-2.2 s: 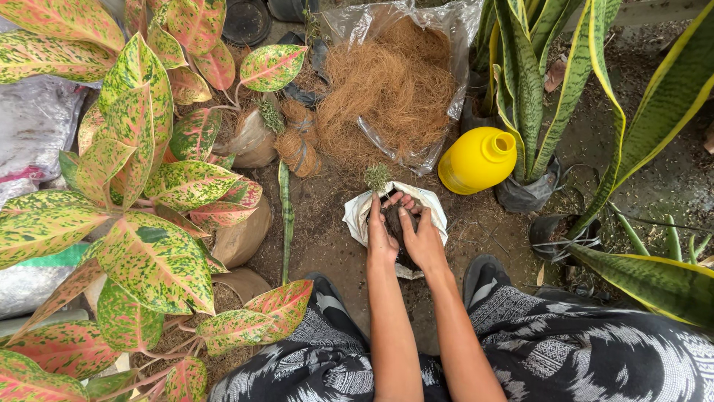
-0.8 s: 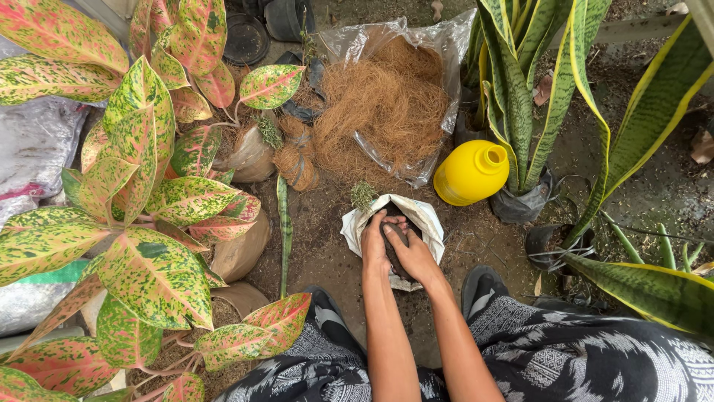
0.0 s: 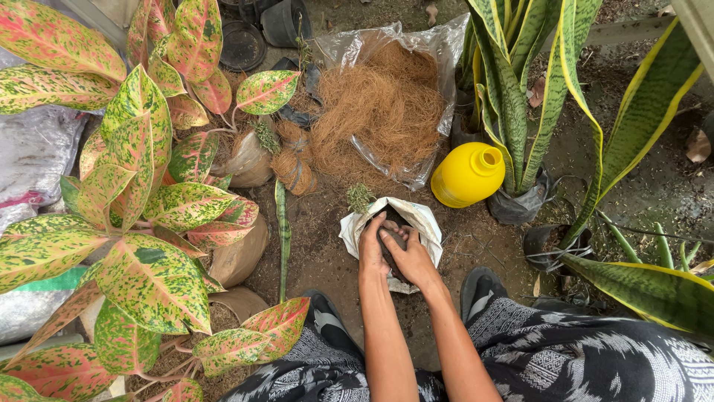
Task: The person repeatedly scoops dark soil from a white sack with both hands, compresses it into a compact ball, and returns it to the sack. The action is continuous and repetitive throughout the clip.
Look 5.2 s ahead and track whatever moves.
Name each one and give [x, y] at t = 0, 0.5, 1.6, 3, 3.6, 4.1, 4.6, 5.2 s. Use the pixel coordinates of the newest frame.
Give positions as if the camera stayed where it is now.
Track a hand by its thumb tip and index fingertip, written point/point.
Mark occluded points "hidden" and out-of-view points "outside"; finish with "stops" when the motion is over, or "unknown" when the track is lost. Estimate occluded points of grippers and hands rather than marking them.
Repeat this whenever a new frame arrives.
left hand: [381, 214]/[388, 226] [380, 214]/[390, 225] [381, 212]/[387, 227] [383, 212]/[392, 225] [384, 209]/[395, 222] [381, 213]/[389, 224] [382, 213]/[390, 225] [378, 208]/[402, 207]

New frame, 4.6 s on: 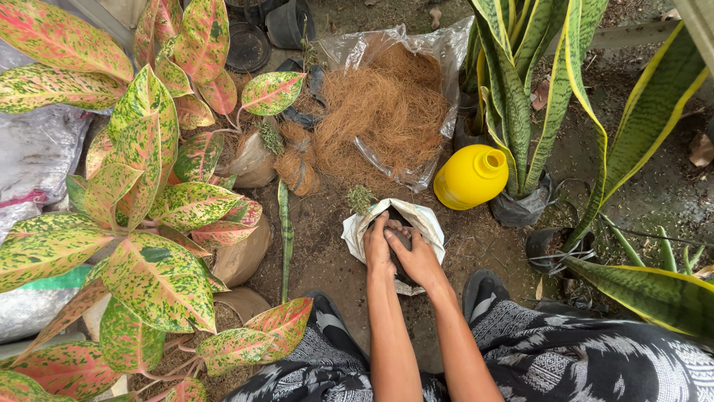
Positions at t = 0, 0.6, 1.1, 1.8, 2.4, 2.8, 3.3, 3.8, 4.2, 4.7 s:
dark soil ball with a small green seedling: [397, 245] [398, 240] [398, 247] [402, 251] [404, 245] [418, 239] [412, 239] [403, 242] stops
left hand: [383, 213]/[392, 226] [380, 208]/[404, 207] [381, 211]/[393, 226] [388, 216]/[394, 230] [378, 208]/[405, 211] [373, 204]/[400, 214] [366, 203]/[386, 195] [397, 204]/[405, 217] [398, 205]/[407, 218] [397, 206]/[406, 202]
right hand: [390, 235]/[406, 232] [397, 229]/[411, 229] [393, 234]/[414, 232] [393, 238]/[394, 232] [404, 228]/[397, 245] [432, 212]/[405, 228] [420, 218]/[401, 230] [405, 222]/[419, 226] stops

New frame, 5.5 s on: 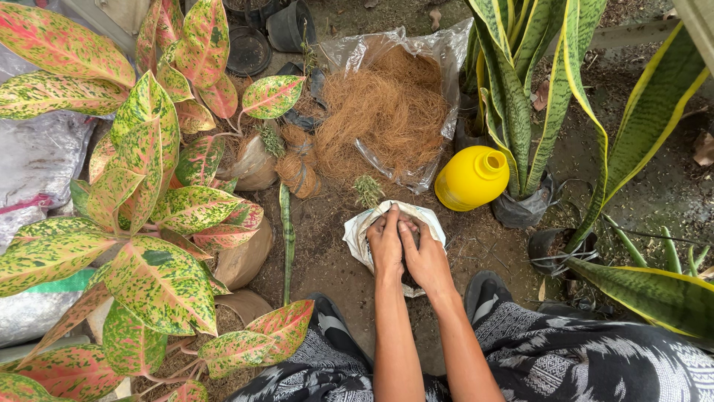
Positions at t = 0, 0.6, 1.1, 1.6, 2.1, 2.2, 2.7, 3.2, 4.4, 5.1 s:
dark soil ball with a small green seedling: [403, 242] [403, 238] [401, 245] [405, 236] [403, 241] [403, 241] [406, 243] [429, 229] [436, 227] [438, 228]
left hand: [395, 206]/[405, 219] [385, 206]/[405, 204] [389, 210]/[398, 226] [366, 212]/[395, 201] [376, 205]/[396, 207] [377, 209]/[396, 208] [386, 207]/[396, 212] [385, 217]/[399, 221] [410, 238]/[409, 238] [409, 256]/[404, 240]
right hand: [403, 226]/[414, 220] [413, 224]/[417, 220] [401, 230]/[427, 211] [408, 227]/[421, 217] [411, 224]/[424, 211] [414, 222]/[425, 210] [413, 223]/[425, 218] [451, 210]/[420, 218] [459, 208]/[427, 215] [460, 208]/[427, 217]

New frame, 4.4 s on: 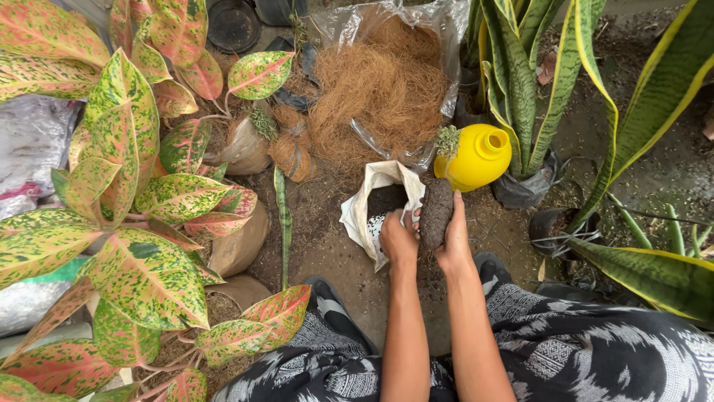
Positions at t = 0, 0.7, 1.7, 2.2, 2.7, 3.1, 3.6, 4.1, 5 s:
dark soil ball with a small green seedling: [436, 213] [438, 214] [434, 215] [436, 214] [426, 217] [414, 218] [412, 216] [403, 217] [406, 227]
left hand: [410, 223]/[409, 223] [409, 241]/[404, 226] [405, 219]/[409, 220] [396, 213]/[404, 201] [376, 202]/[403, 198] [381, 196]/[407, 196] [376, 196]/[405, 192] [388, 192]/[407, 194] [398, 199]/[409, 196]
right hand: [460, 193]/[427, 201] [460, 193]/[427, 202] [455, 195]/[422, 205] [458, 194]/[427, 201] [444, 195]/[417, 206] [419, 203]/[432, 203] [410, 207]/[424, 200] [399, 215]/[415, 199] [426, 202]/[419, 191]

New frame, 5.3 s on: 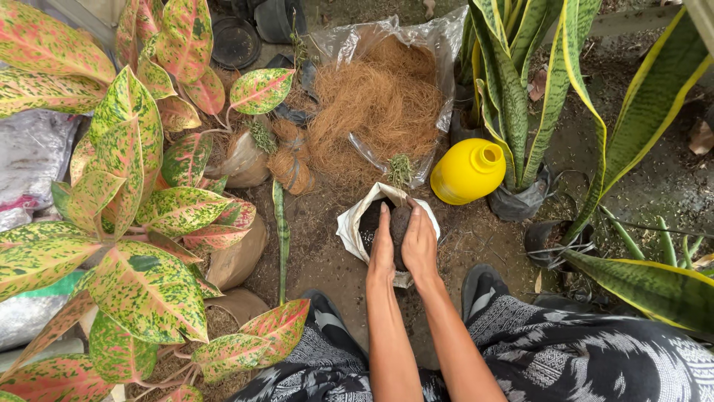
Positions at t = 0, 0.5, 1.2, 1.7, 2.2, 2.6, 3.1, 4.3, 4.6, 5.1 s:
left hand: [381, 209]/[392, 205] [380, 206]/[388, 217] [382, 203]/[395, 211] [384, 201]/[381, 200] [394, 205]/[399, 206] [401, 205]/[407, 222] [377, 204]/[395, 221] [381, 201]/[397, 214] [391, 200]/[400, 204] [377, 202]/[401, 219]
right hand: [418, 208]/[410, 199] [431, 212]/[405, 217] [439, 206]/[401, 213] [428, 213]/[398, 216] [425, 214]/[421, 199] [429, 216]/[414, 210] [440, 212]/[414, 212] [434, 208]/[406, 224] [429, 209]/[416, 216] [425, 210]/[411, 213]

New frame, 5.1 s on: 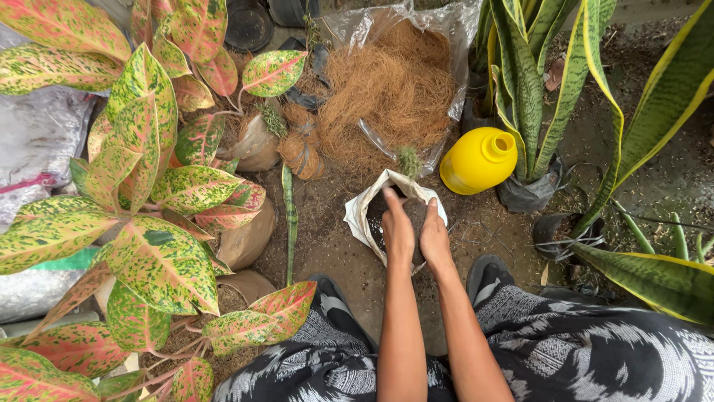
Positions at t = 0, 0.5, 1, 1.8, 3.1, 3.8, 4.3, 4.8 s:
left hand: [388, 191]/[411, 209] [385, 192]/[414, 199] [404, 194]/[413, 200] [373, 195]/[410, 198] [389, 190]/[404, 193] [412, 200]/[424, 198] [410, 201]/[427, 198] [398, 195]/[430, 195]
right hand: [436, 201]/[421, 204] [440, 201]/[416, 208] [442, 201]/[422, 205] [440, 201]/[413, 201] [435, 201]/[411, 204] [431, 205]/[415, 202] [423, 204]/[408, 207] [420, 205]/[410, 206]

